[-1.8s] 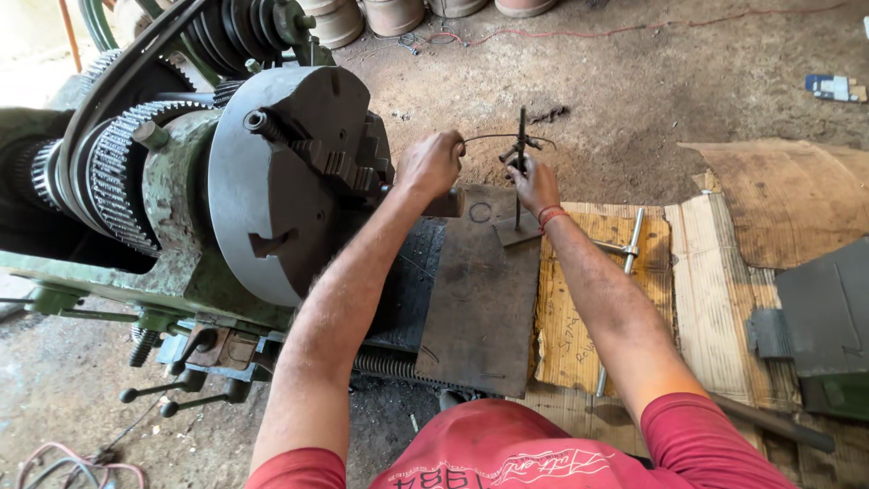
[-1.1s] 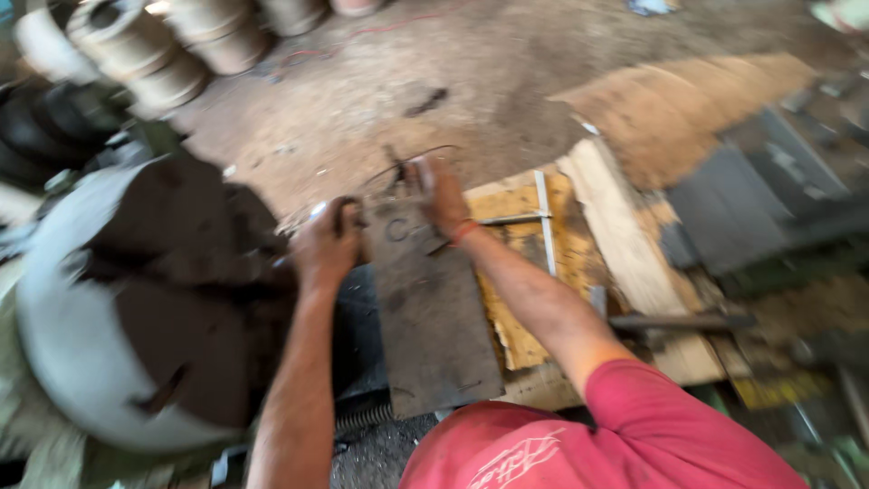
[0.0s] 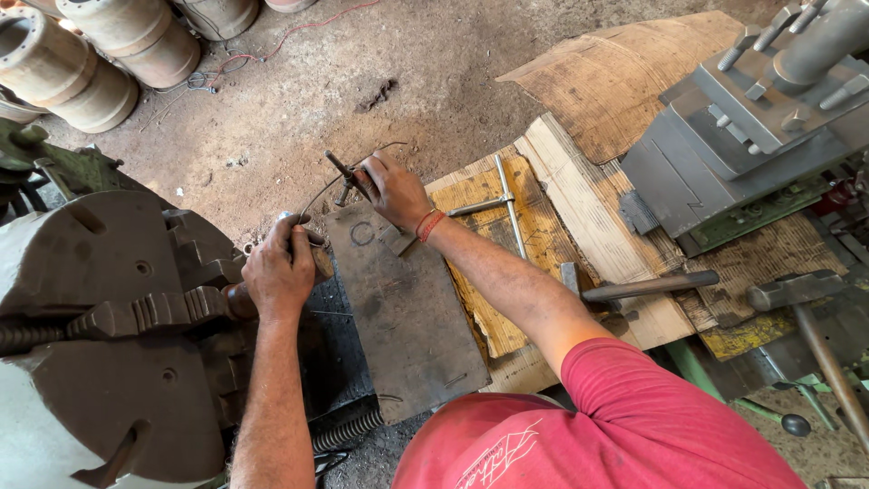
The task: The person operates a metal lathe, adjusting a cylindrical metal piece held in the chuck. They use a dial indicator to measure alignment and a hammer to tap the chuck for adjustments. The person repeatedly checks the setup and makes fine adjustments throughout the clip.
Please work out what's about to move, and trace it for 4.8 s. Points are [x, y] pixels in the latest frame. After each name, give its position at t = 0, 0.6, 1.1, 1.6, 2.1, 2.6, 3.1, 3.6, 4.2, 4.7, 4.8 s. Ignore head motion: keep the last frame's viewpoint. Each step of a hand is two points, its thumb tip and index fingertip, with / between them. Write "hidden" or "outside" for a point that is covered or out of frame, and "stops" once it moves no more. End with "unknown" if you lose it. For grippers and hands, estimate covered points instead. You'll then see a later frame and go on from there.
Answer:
left hand: [299, 228]/[299, 222] [301, 228]/[303, 222] [301, 227]/[302, 221] [304, 227]/[304, 225] [307, 229]/[305, 223] [316, 217]/[307, 205] [318, 207]/[310, 194] [289, 214]/[305, 204] [302, 217]/[301, 214] [312, 223]/[310, 223] [312, 223]/[311, 220]
right hand: [356, 172]/[366, 170] [357, 166]/[368, 179] [359, 169]/[368, 172] [360, 162]/[369, 176] [357, 149]/[365, 182] [353, 153]/[363, 154] [355, 161]/[352, 145] [364, 144]/[368, 170] [373, 154]/[372, 167] [367, 160]/[376, 165] [364, 164]/[373, 162]

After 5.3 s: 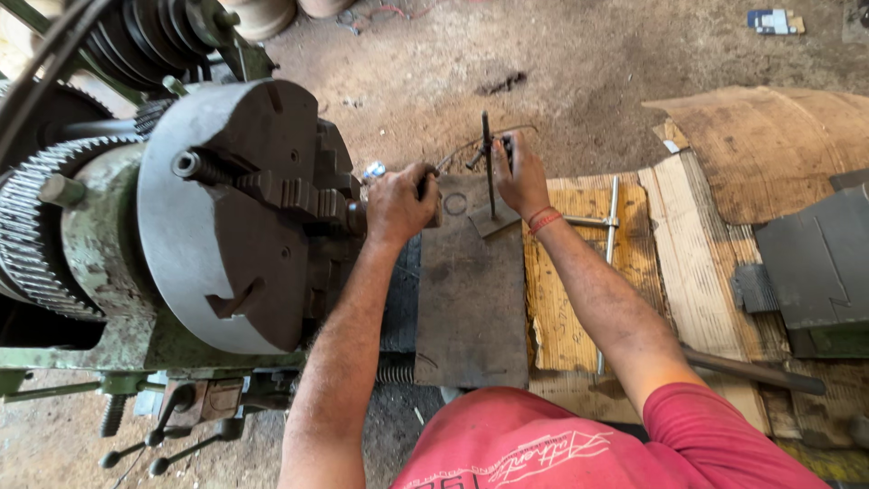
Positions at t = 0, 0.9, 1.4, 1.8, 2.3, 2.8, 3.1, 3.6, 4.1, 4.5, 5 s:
left hand: [434, 178]/[431, 171] [434, 176]/[432, 175] [436, 177]/[431, 174] [428, 169]/[427, 171] [385, 162]/[400, 149] [435, 173]/[431, 167] [439, 174]/[431, 172] [448, 160]/[440, 156] [447, 173]/[437, 164] [436, 178]/[431, 175] [411, 166]/[424, 166]
right hand: [495, 139]/[499, 143] [503, 123]/[493, 147] [508, 122]/[499, 151] [508, 123]/[494, 148] [530, 127]/[516, 155] [521, 142]/[509, 149] [500, 135]/[504, 136] [498, 143]/[494, 154] [499, 137]/[501, 145] [505, 124]/[496, 150] [517, 138]/[508, 168]

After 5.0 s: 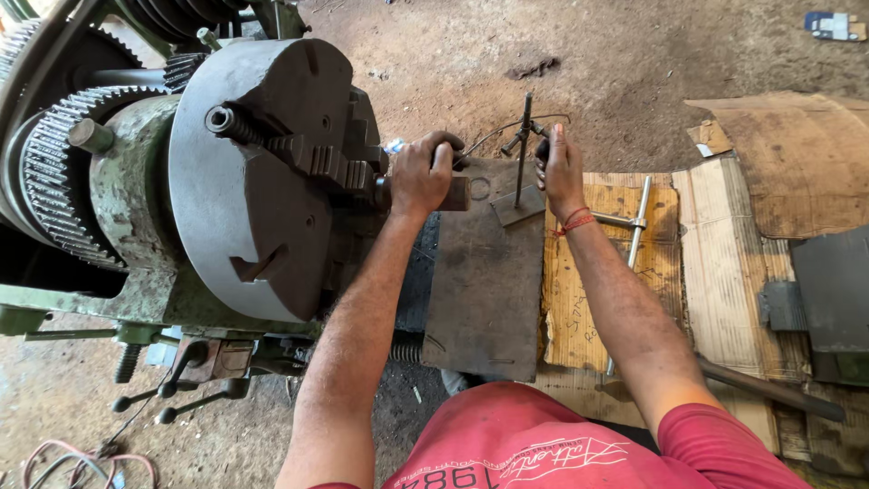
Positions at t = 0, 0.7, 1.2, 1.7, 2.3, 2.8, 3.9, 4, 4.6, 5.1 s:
large round lathe chuck: [272, 177] [272, 177] [272, 177] [272, 177] [272, 177] [272, 177] [292, 178] [293, 179] [275, 182] [272, 178]
cylindrical metal workpiece: [448, 193] [448, 193] [448, 193] [448, 193] [448, 193] [448, 193] [427, 194] [425, 194] [429, 197] [421, 195]
surface gauge with wire pointer: [523, 156] [523, 158] [524, 153] [518, 153] [514, 159] [508, 160] [500, 145] stops
left hand: [447, 143]/[459, 145] [446, 154]/[449, 150] [445, 174]/[445, 167] [451, 182]/[454, 171] [451, 186]/[452, 176] [441, 185]/[446, 153] unknown
right hand: [560, 124]/[545, 155] [551, 188]/[543, 206] [563, 128]/[558, 134] [540, 117]/[542, 129] [550, 110]/[536, 132] [549, 107]/[527, 134] [551, 283]/[543, 301] [551, 289]/[545, 308] [545, 280]/[541, 302] [537, 290]/[533, 309]

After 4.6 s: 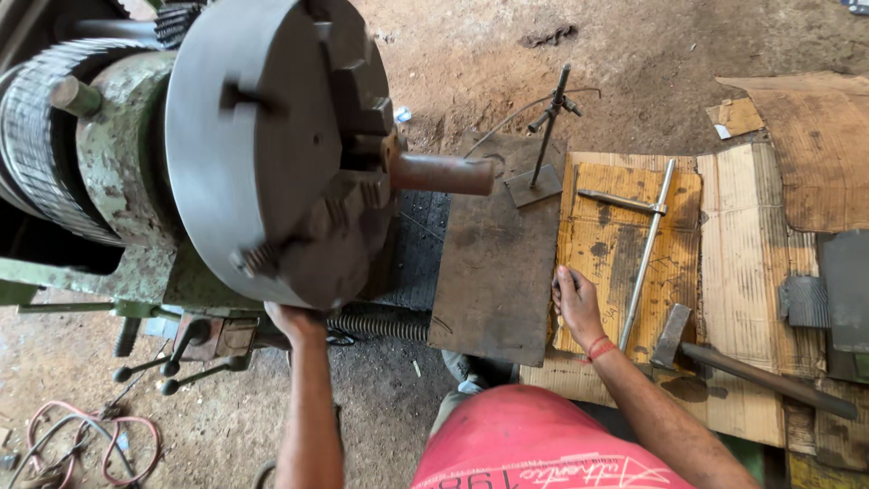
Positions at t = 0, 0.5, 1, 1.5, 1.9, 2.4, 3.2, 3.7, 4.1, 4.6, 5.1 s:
large round lathe chuck: [278, 152] [280, 151] [277, 156] [282, 159] [288, 153] [281, 160] [287, 168] [290, 169] [294, 167] [295, 166] [281, 163]
cylindrical metal workpiece: [441, 174] [440, 174] [442, 174] [444, 172] [448, 172] [423, 170] [452, 172] [454, 174] [458, 174] [456, 174] [435, 171]
left hand: [263, 288]/[270, 270] [188, 181]/[200, 175] [238, 300]/[233, 277] [224, 273]/[220, 250] [211, 285]/[233, 257] [202, 107]/[166, 73] [264, 309]/[259, 284] [308, 300]/[312, 287] [318, 305]/[316, 294] [308, 304]/[306, 289] [198, 252]/[185, 241]
right hand: [562, 267]/[556, 288] [552, 276]/[547, 295] [560, 251]/[557, 268] [545, 249]/[548, 264] [545, 254]/[549, 267] [543, 227]/[546, 228] [477, 191]/[474, 119] [472, 195]/[470, 129] [470, 193]/[469, 123] [468, 198]/[466, 128] [476, 199]/[480, 142]

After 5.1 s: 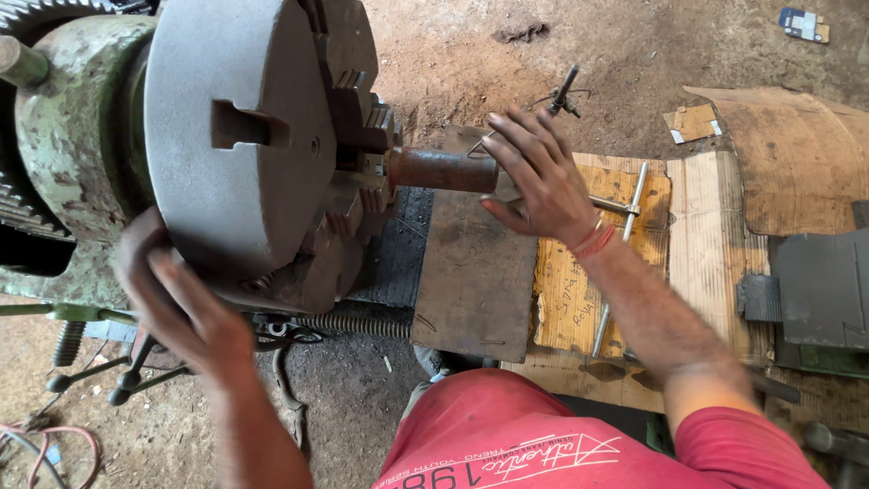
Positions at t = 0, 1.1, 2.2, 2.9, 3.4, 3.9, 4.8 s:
large round lathe chuck: [265, 152] [264, 138] [271, 139] [271, 160] [280, 166] [259, 133] [277, 159]
cylindrical metal workpiece: [443, 170] [445, 169] [439, 169] [432, 176] [401, 167] [436, 165] [431, 179]
steel hammer with dark handle: [754, 380] [754, 380] [701, 360] [704, 372] [713, 372] [712, 359] [518, 279]
left hand: [182, 253]/[165, 240] [136, 258]/[123, 234] outside [213, 294]/[164, 286] [299, 242]/[262, 227] [218, 281]/[215, 259] outside/[151, 1]
right hand: [479, 199]/[488, 142] [523, 294]/[519, 278] [683, 350]/[701, 340] [678, 369]/[694, 370] [680, 369]/[689, 349] [668, 353]/[682, 340] [488, 253]/[495, 256]

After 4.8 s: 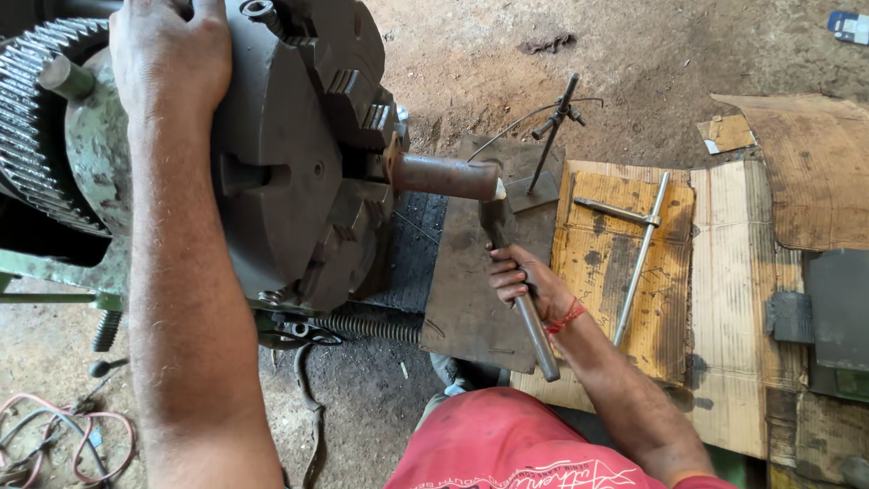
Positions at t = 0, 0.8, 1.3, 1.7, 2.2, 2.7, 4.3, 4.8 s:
steel hammer with dark handle: [516, 272] [508, 296] [508, 301] [507, 290] [515, 279] [519, 279] [519, 286] [543, 330]
left hand: outside/[181, 9] outside/[184, 4] outside/[191, 13] outside/[190, 13] outside/[198, 19] outside/[191, 16] outside/[208, 19] unknown
right hand: [500, 255]/[507, 258] [493, 272]/[501, 281] [491, 280]/[503, 289] [494, 267]/[501, 273] [497, 263]/[513, 271] [500, 257]/[509, 264] [503, 268]/[514, 271] [522, 312]/[532, 312]

